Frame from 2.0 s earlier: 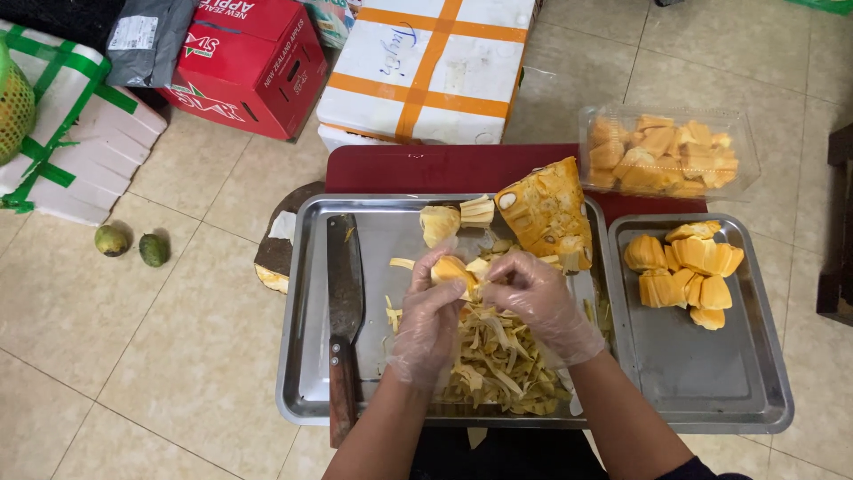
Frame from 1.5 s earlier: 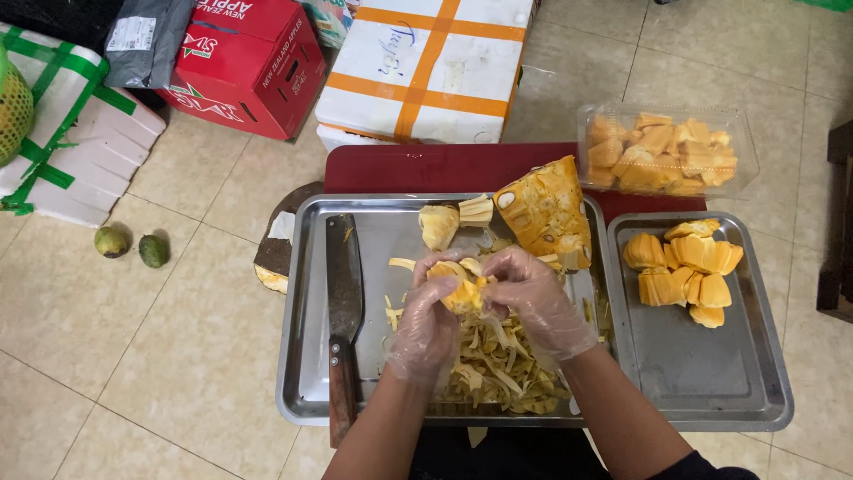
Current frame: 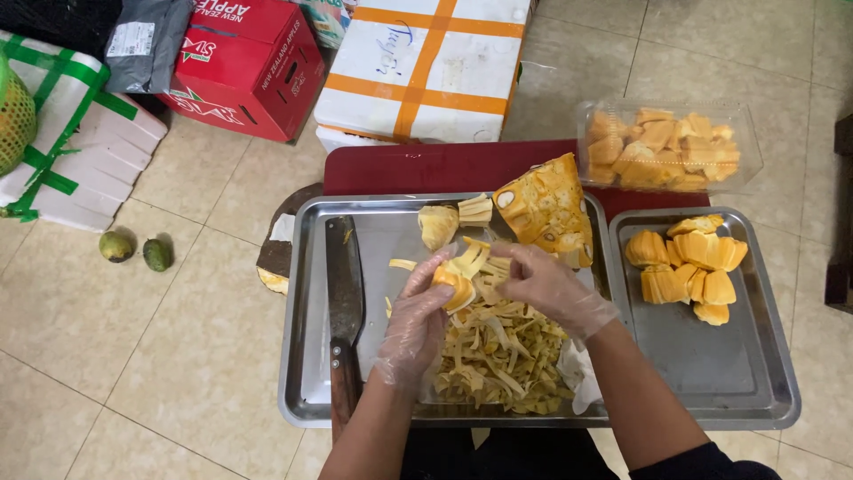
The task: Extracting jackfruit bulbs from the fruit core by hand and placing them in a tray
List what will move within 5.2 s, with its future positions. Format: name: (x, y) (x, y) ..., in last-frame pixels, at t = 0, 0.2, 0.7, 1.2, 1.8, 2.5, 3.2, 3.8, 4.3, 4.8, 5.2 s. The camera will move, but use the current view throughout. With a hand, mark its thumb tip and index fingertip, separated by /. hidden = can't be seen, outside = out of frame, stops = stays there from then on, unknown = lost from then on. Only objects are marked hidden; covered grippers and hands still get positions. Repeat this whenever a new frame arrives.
yellow jackfruit bulb: (453, 285) (454, 281) (404, 285) (356, 272) (360, 270) (421, 264) (451, 278) (457, 264) (465, 264) (466, 267) (468, 271)
clump of yellow jackfruit fibers: (472, 257) (479, 248) (525, 235) (403, 324) (396, 321) stops
left hand: (454, 287)/(449, 249) (466, 296)/(447, 245) (394, 284)/(394, 246) (341, 267)/(342, 246) (339, 265)/(340, 246) (412, 265)/(400, 250) (433, 267)/(445, 249) (433, 253)/(456, 237) (441, 256)/(459, 242) (447, 263)/(458, 242) (453, 270)/(458, 248)
right hand: (501, 289)/(490, 254) (470, 274)/(473, 263) (519, 249)/(536, 265) (419, 334)/(419, 322) (403, 310)/(390, 304) (444, 277)/(428, 239) (499, 245)/(484, 225) (472, 286)/(488, 272) (470, 292)/(485, 288) (473, 286)/(490, 288) (475, 286)/(488, 291)

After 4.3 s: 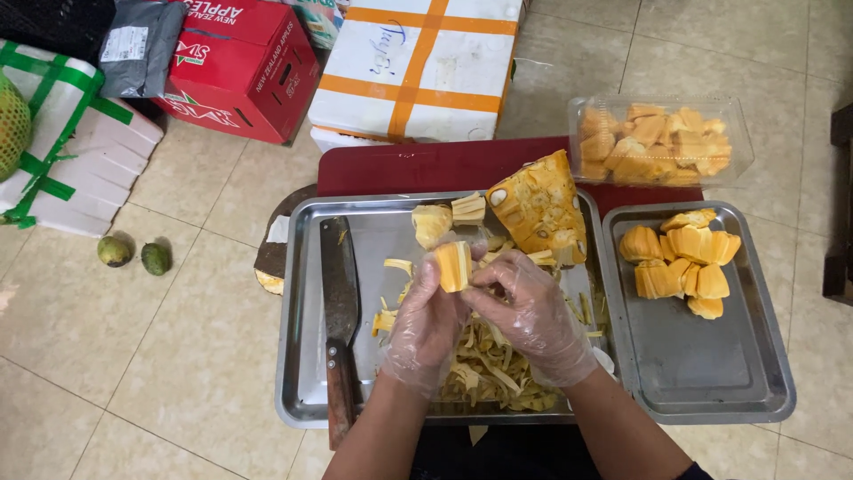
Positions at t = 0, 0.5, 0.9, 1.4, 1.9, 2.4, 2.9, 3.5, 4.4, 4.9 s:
yellow jackfruit bulb: (453, 265) (454, 268) (456, 272) (459, 270) (461, 287) (460, 279) (470, 278) (480, 288) (481, 288) (455, 276)
left hand: (429, 258)/(448, 243) (436, 264)/(447, 243) (442, 271)/(447, 249) (441, 265)/(448, 248) (452, 275)/(473, 268) (463, 301)/(459, 251) (480, 312)/(472, 246) (470, 316)/(480, 258) (473, 315)/(483, 258) (448, 293)/(453, 246)
right hand: (458, 293)/(473, 288) (461, 286)/(478, 288) (464, 287)/(476, 292) (479, 287)/(485, 282) (514, 248)/(519, 258) (502, 281)/(502, 287) (490, 284)/(500, 283) (513, 284)/(508, 284) (517, 286)/(511, 288) (528, 278)/(522, 279)

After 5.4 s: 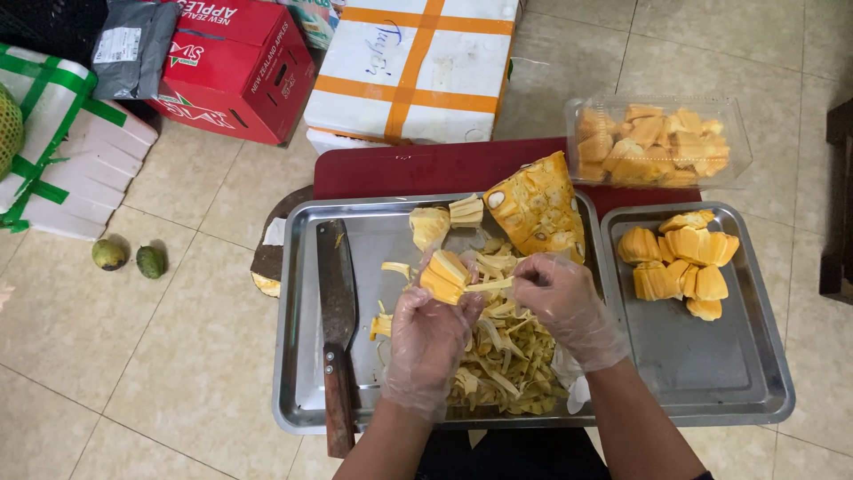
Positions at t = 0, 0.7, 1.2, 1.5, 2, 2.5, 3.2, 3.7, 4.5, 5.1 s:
yellow jackfruit bulb: (444, 277) (448, 282) (454, 285) (459, 286) (460, 287) (469, 297) (441, 289) (491, 303) (764, 273) (729, 272)
left hand: (432, 292)/(436, 250) (434, 293)/(442, 250) (441, 298)/(446, 254) (449, 301)/(452, 259) (462, 299)/(452, 259) (474, 314)/(472, 271) (417, 287)/(453, 264) (486, 312)/(481, 269) (517, 324)/(502, 267) (409, 286)/(406, 256)
right hand: (521, 281)/(517, 284) (474, 285)/(481, 287) (482, 289)/(485, 294) (491, 289)/(488, 295) (487, 290)/(489, 293) (504, 276)/(503, 278) (500, 311)/(479, 238) (483, 339)/(480, 270) (760, 270)/(793, 273) (738, 268)/(760, 285)

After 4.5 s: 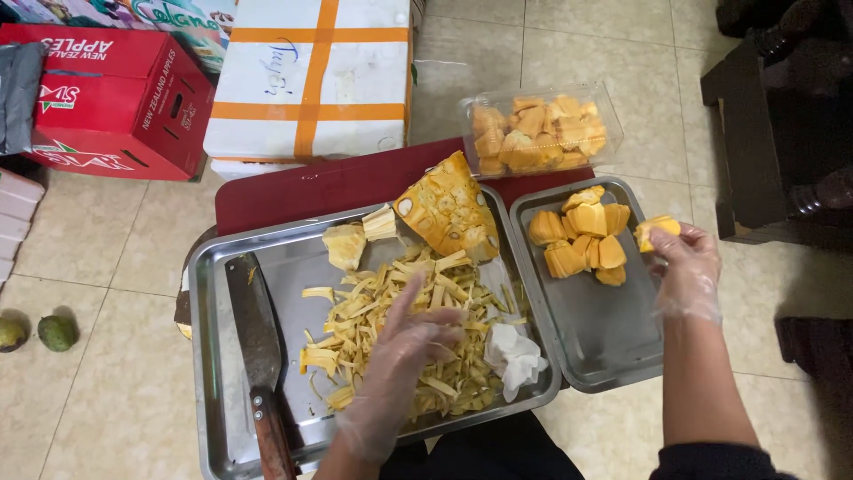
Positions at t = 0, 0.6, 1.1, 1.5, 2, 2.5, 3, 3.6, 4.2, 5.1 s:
yellow jackfruit bulb: (656, 233) (634, 236) (632, 241) stops
jackfruit bulb with pale fibers: (344, 245) (344, 245) (349, 241) (337, 279) (365, 301) (375, 327) (374, 331) (369, 334) (378, 336) (379, 345)
left hand: (433, 329)/(416, 274) (325, 311)/(320, 280) (368, 250)/(333, 219) (335, 280)/(340, 261) (350, 322)/(358, 286) (384, 347)/(364, 295) (410, 359)/(356, 285) (400, 367)/(346, 289) (405, 366)/(358, 291) (362, 354)/(375, 315)
right hand: (652, 232)/(678, 229) (640, 231)/(662, 243) (557, 223)/(562, 214) (428, 272)/(433, 227) (406, 297)/(405, 260) (399, 324)/(389, 288) (398, 324)/(391, 310) (398, 325)/(394, 318) (407, 321)/(402, 318) (421, 311)/(406, 298)

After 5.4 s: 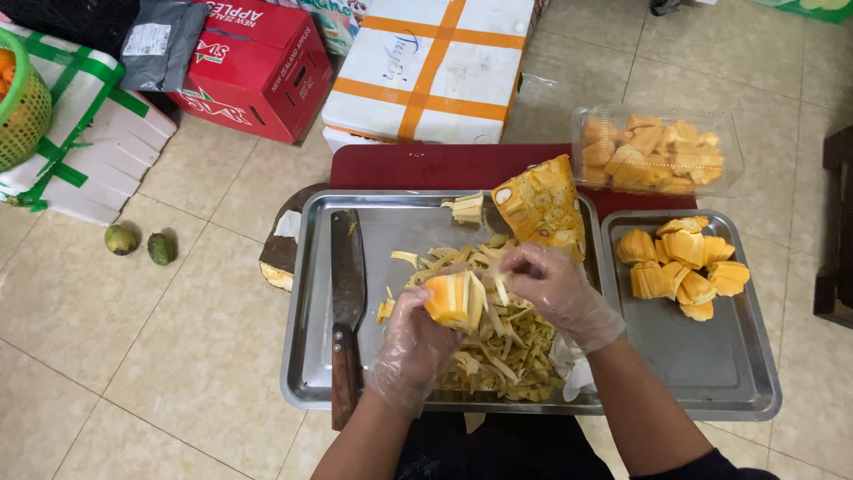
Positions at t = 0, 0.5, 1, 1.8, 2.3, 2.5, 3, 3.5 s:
jackfruit bulb with pale fibers: (453, 300) (451, 284) (457, 284) (444, 289) (427, 271) (443, 276) (461, 276) (461, 277)
left hand: (433, 284)/(452, 268) (438, 278)/(453, 252) (440, 282)/(453, 256) (426, 285)/(448, 261) (401, 269)/(426, 251) (426, 272)/(439, 257) (460, 280)/(455, 256) (469, 286)/(457, 260)
right hand: (509, 280)/(499, 269) (476, 288)/(483, 285) (476, 289)/(484, 287) (493, 279)/(495, 285) (510, 296)/(501, 280) (492, 276)/(492, 279) (478, 285)/(489, 285) (481, 283)/(488, 283)

